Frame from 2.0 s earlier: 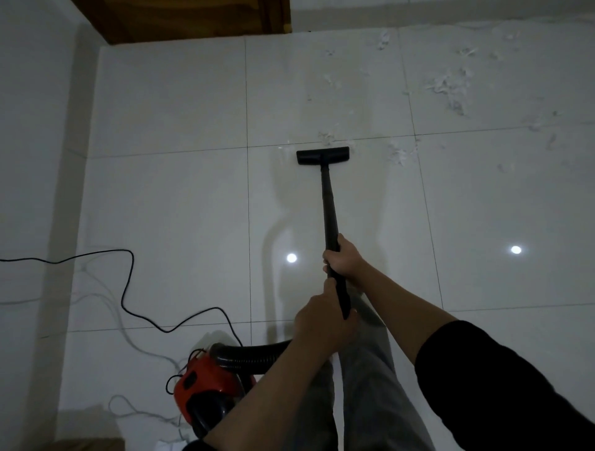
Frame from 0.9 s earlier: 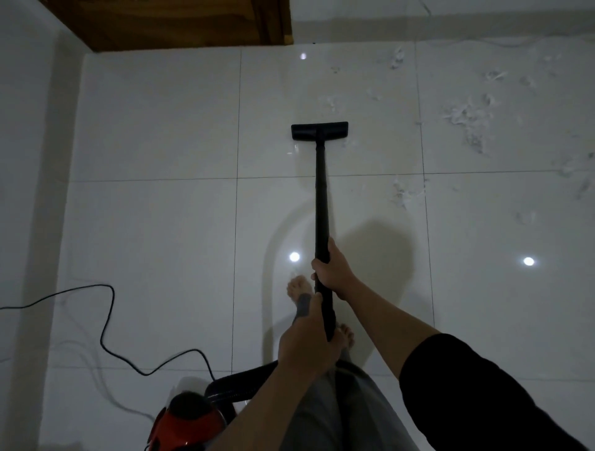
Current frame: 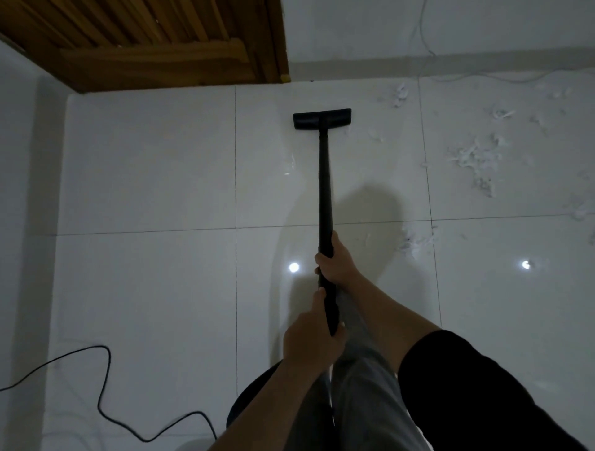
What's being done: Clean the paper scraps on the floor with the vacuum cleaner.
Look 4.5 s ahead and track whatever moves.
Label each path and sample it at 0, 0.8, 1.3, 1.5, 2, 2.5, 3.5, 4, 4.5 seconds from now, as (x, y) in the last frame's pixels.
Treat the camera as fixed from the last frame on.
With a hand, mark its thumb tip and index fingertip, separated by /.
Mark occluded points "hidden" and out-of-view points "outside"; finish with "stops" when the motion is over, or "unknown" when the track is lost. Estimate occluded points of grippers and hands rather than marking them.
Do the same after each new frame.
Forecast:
vacuum cleaner with black wand and floor nozzle: (325, 206) (324, 134) (321, 120) (324, 119) (341, 110) (350, 99) (400, 107) (401, 123) (417, 163)
left hand: (343, 311)/(322, 282) (340, 224)/(320, 204) (332, 202)/(317, 189) (337, 201)/(320, 185) (356, 189)/(339, 168) (363, 173)/(345, 150) (432, 175)/(405, 149) (439, 187)/(418, 164) (466, 235)/(442, 208)
right hand: (319, 257)/(322, 233) (317, 192)/(322, 172) (310, 173)/(314, 161) (313, 170)/(316, 162) (330, 154)/(330, 148) (335, 143)/(338, 133) (388, 148)/(388, 141) (390, 156)/(389, 151) (402, 190)/(400, 186)

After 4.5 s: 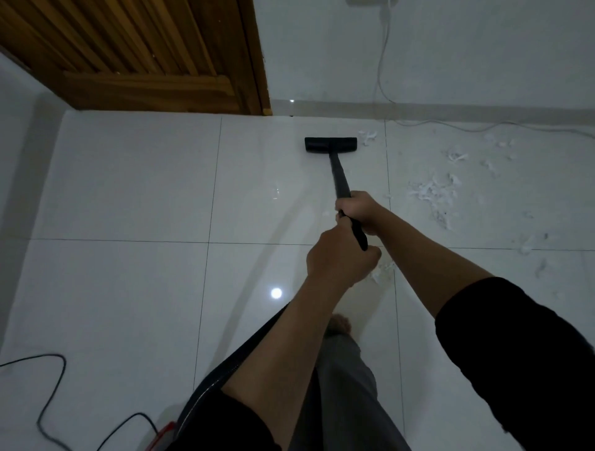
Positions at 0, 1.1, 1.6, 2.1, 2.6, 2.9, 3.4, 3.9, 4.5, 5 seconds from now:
vacuum cleaner with black wand and floor nozzle: (342, 186) (372, 282) (358, 336) (324, 396) (327, 433) outside outside outside outside outside
left hand: (369, 244)/(355, 222) (401, 386)/(386, 352) outside/(360, 419) outside outside outside outside outside outside outside
right hand: (338, 210)/(337, 207) (350, 303)/(348, 292) (337, 352)/(337, 335) (309, 402)/(312, 384) (312, 438)/(314, 414) outside/(321, 443) outside outside outside outside

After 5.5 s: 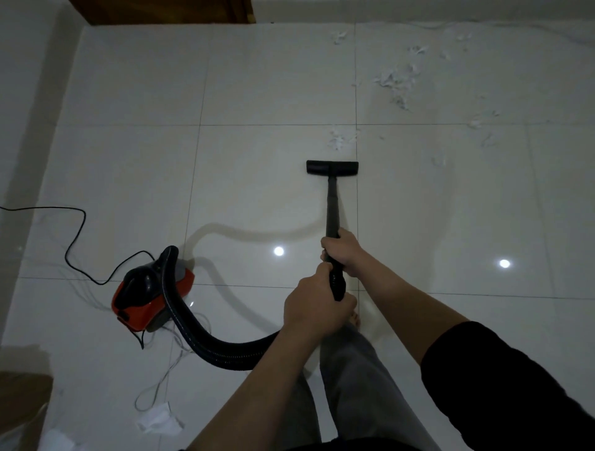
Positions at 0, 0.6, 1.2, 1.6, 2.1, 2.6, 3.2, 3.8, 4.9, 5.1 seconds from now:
vacuum cleaner with black wand and floor nozzle: (333, 219) (349, 191) (341, 150) (344, 139) (358, 119) (368, 82) (358, 42) (352, 25) (349, 8) (348, 6)
left hand: (349, 288)/(335, 264) (370, 258)/(355, 239) (354, 209)/(341, 190) (358, 200)/(344, 184) (376, 176)/(365, 167) (392, 127)/(376, 124) (372, 86)/(361, 81) (362, 67)/(351, 65) (359, 41)/(347, 44) (356, 36)/(346, 41)
right hand: (323, 245)/(323, 237) (339, 222)/(340, 214) (332, 184)/(333, 177) (336, 178)/(337, 172) (352, 158)/(353, 150) (361, 123)/(363, 116) (351, 81)/(354, 77) (344, 65)/(350, 59) (340, 45)/(351, 38) (340, 44)/(351, 37)

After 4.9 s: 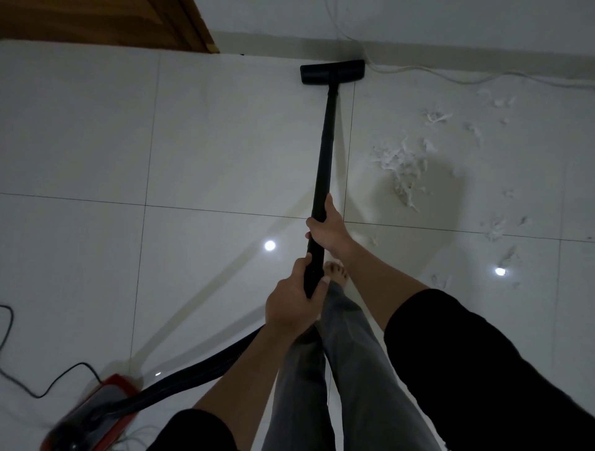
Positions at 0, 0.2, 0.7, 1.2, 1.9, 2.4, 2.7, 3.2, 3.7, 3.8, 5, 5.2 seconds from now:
vacuum cleaner with black wand and floor nozzle: (324, 173) (322, 170) (318, 159) (315, 155) (337, 152) (370, 162) (401, 160) (411, 166) (432, 221) (433, 231) (459, 348) (460, 361)
left hand: (327, 274)/(311, 256) (322, 269)/(309, 253) (312, 255)/(300, 240) (300, 251)/(287, 230) (335, 247)/(320, 225) (372, 257)/(355, 232) (411, 250)/(393, 226) (427, 249)/(408, 229) (458, 315)/(435, 291) (463, 328)/(439, 301) outside/(471, 434) outside
right hand: (308, 220)/(329, 192) (307, 219)/(328, 191) (301, 206)/(319, 181) (294, 203)/(314, 177) (320, 196)/(332, 177) (353, 206)/(356, 191) (383, 201)/(385, 187) (391, 199)/(395, 188) (408, 243)/(411, 234) (410, 252)/(414, 243) (427, 346)/(428, 335) (427, 359)/(429, 345)

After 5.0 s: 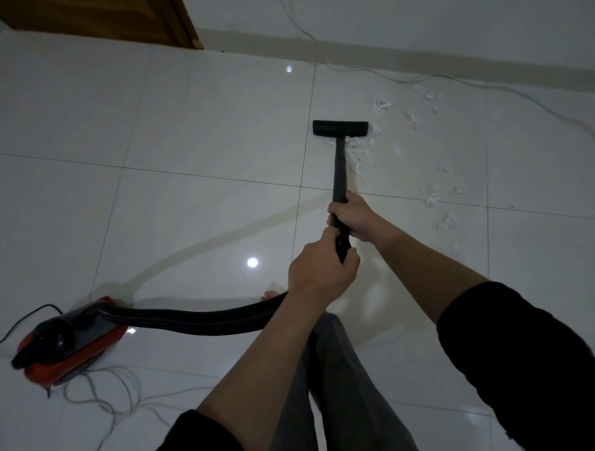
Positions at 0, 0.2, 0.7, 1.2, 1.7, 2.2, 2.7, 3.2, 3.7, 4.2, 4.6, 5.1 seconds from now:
vacuum cleaner with black wand and floor nozzle: (339, 184) (338, 189) (334, 220) (329, 250) (327, 268) (328, 294) (339, 331) (342, 391) (335, 447) outside outside outside
left hand: (351, 244)/(339, 234) (351, 255)/(338, 243) (344, 294)/(332, 283) (340, 331)/(328, 316) (336, 352)/(325, 336) (338, 398)/(325, 371) (351, 445)/(337, 419) outside outside outside outside outside
right hand: (329, 210)/(331, 204) (327, 217)/(330, 209) (324, 242)/(327, 233) (321, 271)/(324, 264) (319, 286)/(323, 278) (319, 311)/(322, 301) (326, 342)/(330, 328) (326, 395)/(329, 379) (320, 445)/(324, 427) outside outside outside

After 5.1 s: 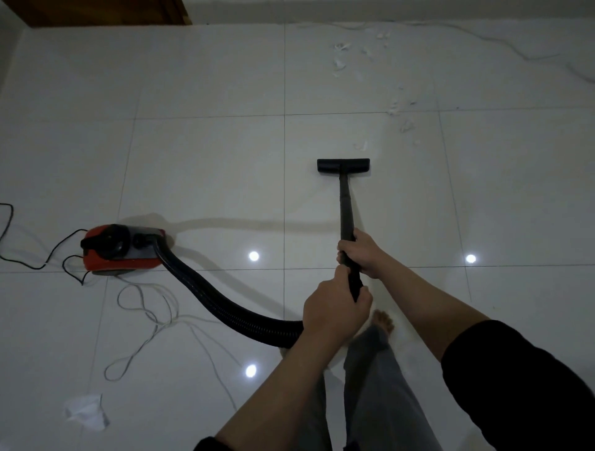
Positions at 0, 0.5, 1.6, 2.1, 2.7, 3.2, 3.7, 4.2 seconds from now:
vacuum cleaner with black wand and floor nozzle: (347, 219) (412, 209) (418, 147) (405, 109) (398, 76) (390, 62) (379, 44) (366, 21)
left hand: (366, 281)/(353, 274) (457, 272)/(434, 261) (465, 194)/(446, 191) (443, 147)/(427, 146) (433, 113)/(420, 113) (421, 95)/(406, 95) (404, 75)/(391, 75) (384, 48)/(373, 49)
right hand: (339, 248)/(342, 241) (401, 245)/(398, 236) (411, 186)/(405, 174) (398, 147)/(394, 138) (392, 116)/(391, 107) (383, 102)/(384, 94) (373, 84)/(374, 77) (361, 60)/(362, 55)

